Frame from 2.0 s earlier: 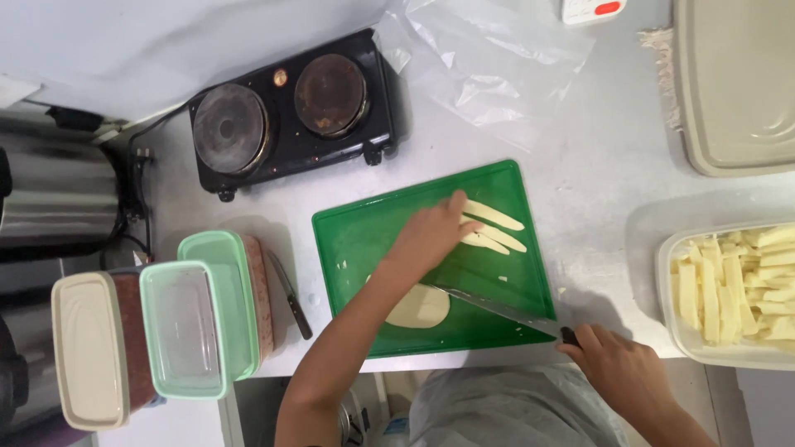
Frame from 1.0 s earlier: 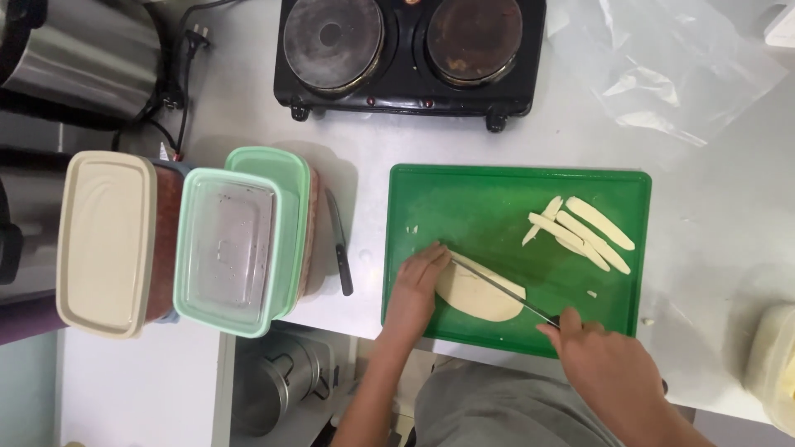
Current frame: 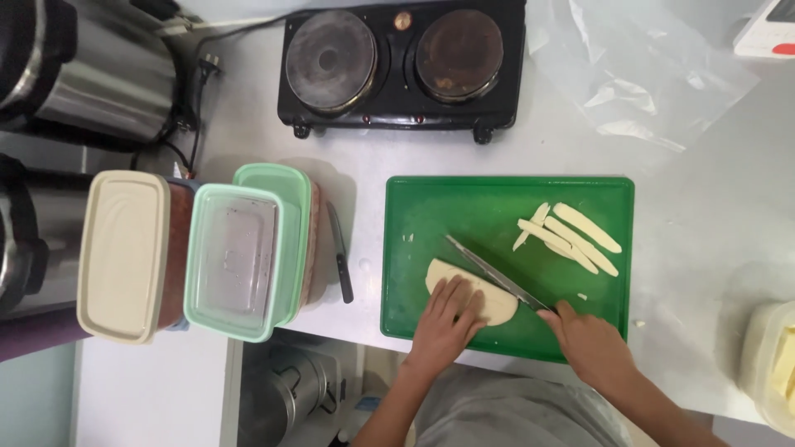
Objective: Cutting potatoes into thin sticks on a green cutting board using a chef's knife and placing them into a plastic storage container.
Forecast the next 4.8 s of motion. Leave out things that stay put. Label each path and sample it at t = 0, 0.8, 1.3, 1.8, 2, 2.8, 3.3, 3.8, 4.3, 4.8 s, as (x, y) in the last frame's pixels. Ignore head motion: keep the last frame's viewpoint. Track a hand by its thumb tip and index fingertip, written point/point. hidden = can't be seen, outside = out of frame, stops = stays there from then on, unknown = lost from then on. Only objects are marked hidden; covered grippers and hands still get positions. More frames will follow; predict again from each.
large black-handled chef's knife: (514, 289) (615, 319) (618, 317) (608, 330) (605, 341) (529, 312) (517, 310) (512, 309) (541, 309) (598, 322)
thin potato stick: (475, 277) (583, 287) (585, 292) (576, 273) (565, 262) (546, 256) stops
thin potato stick: hidden hidden hidden hidden hidden hidden hidden (471, 282) (505, 275) (573, 295)
left hand: (483, 320)/(479, 290) (557, 269)/(560, 266) (587, 299)/(564, 288) (585, 285)/(571, 274) (571, 277)/(568, 240) (434, 284)/(445, 262) (426, 290)/(436, 263) (475, 321)/(471, 300) (474, 298)/(469, 277) (544, 280)/(540, 280)
right hand: (543, 317)/(566, 320) (639, 357)/(673, 357) (634, 347)/(664, 338) (634, 363)/(663, 357) (631, 374)/(659, 368) (553, 343)/(583, 339) (533, 341)/(568, 345) (535, 338)/(562, 327) (568, 345)/(594, 347) (630, 355)/(664, 358)

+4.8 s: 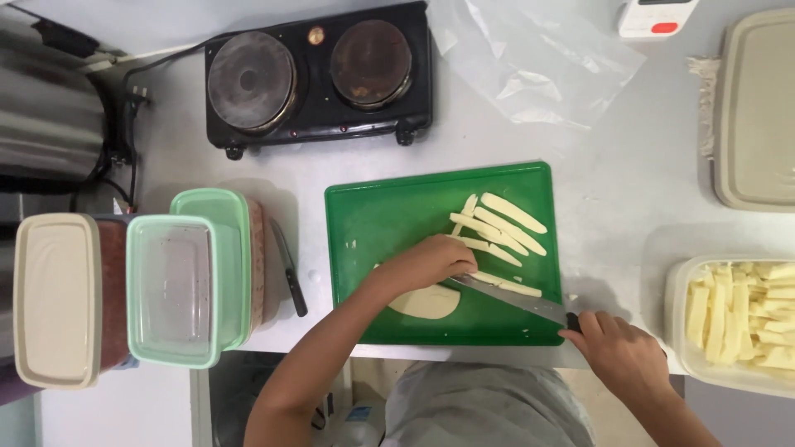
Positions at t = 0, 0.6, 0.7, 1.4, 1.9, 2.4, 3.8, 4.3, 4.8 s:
large black-handled chef's knife: (534, 305) (544, 307) (548, 306) (534, 329) (508, 326) (448, 304) (494, 309) (568, 325) (541, 312)
thin potato stick: (502, 283) (513, 283) (517, 284) (499, 267) (487, 259) stops
thin potato stick: hidden hidden hidden hidden hidden hidden (449, 276) (510, 291) (504, 288)
left hand: (474, 273)/(473, 273) (517, 286)/(494, 285) (520, 287)/(496, 285) (511, 277)/(487, 253) (384, 244)/(368, 235) (356, 299)/(368, 272) (383, 274)/(378, 253) (487, 289)/(489, 281) (480, 283)/(474, 284)
right hand: (564, 333)/(594, 332) (562, 331)/(590, 320) (564, 332)/(590, 320) (570, 358)/(594, 349) (545, 358)/(567, 348) (471, 330)/(494, 322) (522, 343)/(544, 338) (598, 354)/(630, 348) (569, 337)/(594, 330)

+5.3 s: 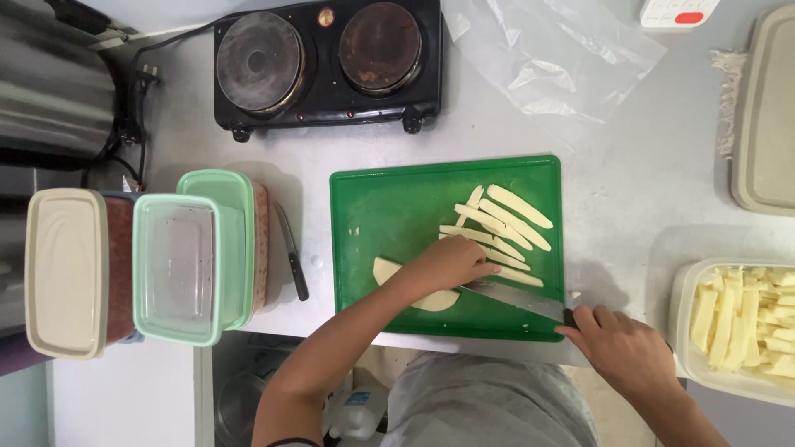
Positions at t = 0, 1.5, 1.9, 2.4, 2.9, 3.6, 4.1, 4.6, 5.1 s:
large black-handled chef's knife: (537, 304) (451, 307) (448, 297) (447, 287) (485, 293) (543, 313) (547, 312) (568, 330) (543, 310)
thin potato stick: hidden hidden (399, 277) (399, 277) (442, 280) (505, 302) (518, 291) (501, 277) (477, 271)
left hand: (497, 273)/(469, 278) (370, 295)/(376, 267) (430, 327)/(419, 296) (438, 346)/(412, 297) (383, 279)/(374, 259) (491, 296)/(488, 280) (524, 290)/(503, 284) (482, 269)/(493, 263) (383, 239)/(373, 218)
right hand: (561, 333)/(588, 323) (464, 335)/(490, 334) (464, 325)/(491, 325) (467, 315)/(491, 314) (513, 323)/(533, 322) (557, 338)/(587, 337) (565, 338)/(596, 335) (606, 371)/(633, 367) (574, 348)/(585, 350)

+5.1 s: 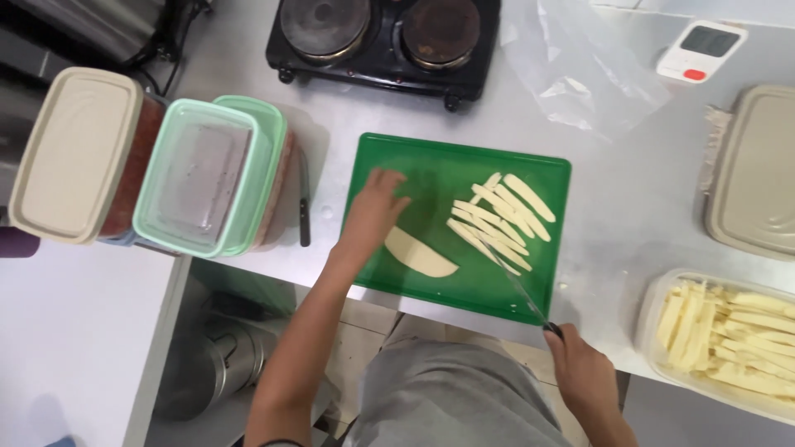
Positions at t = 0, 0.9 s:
large black-handled chef's knife: (528, 299) (450, 268)
left hand: (405, 201)/(400, 181) (366, 250)/(383, 226)
right hand: (550, 334)/(559, 339) (468, 296)/(490, 292)

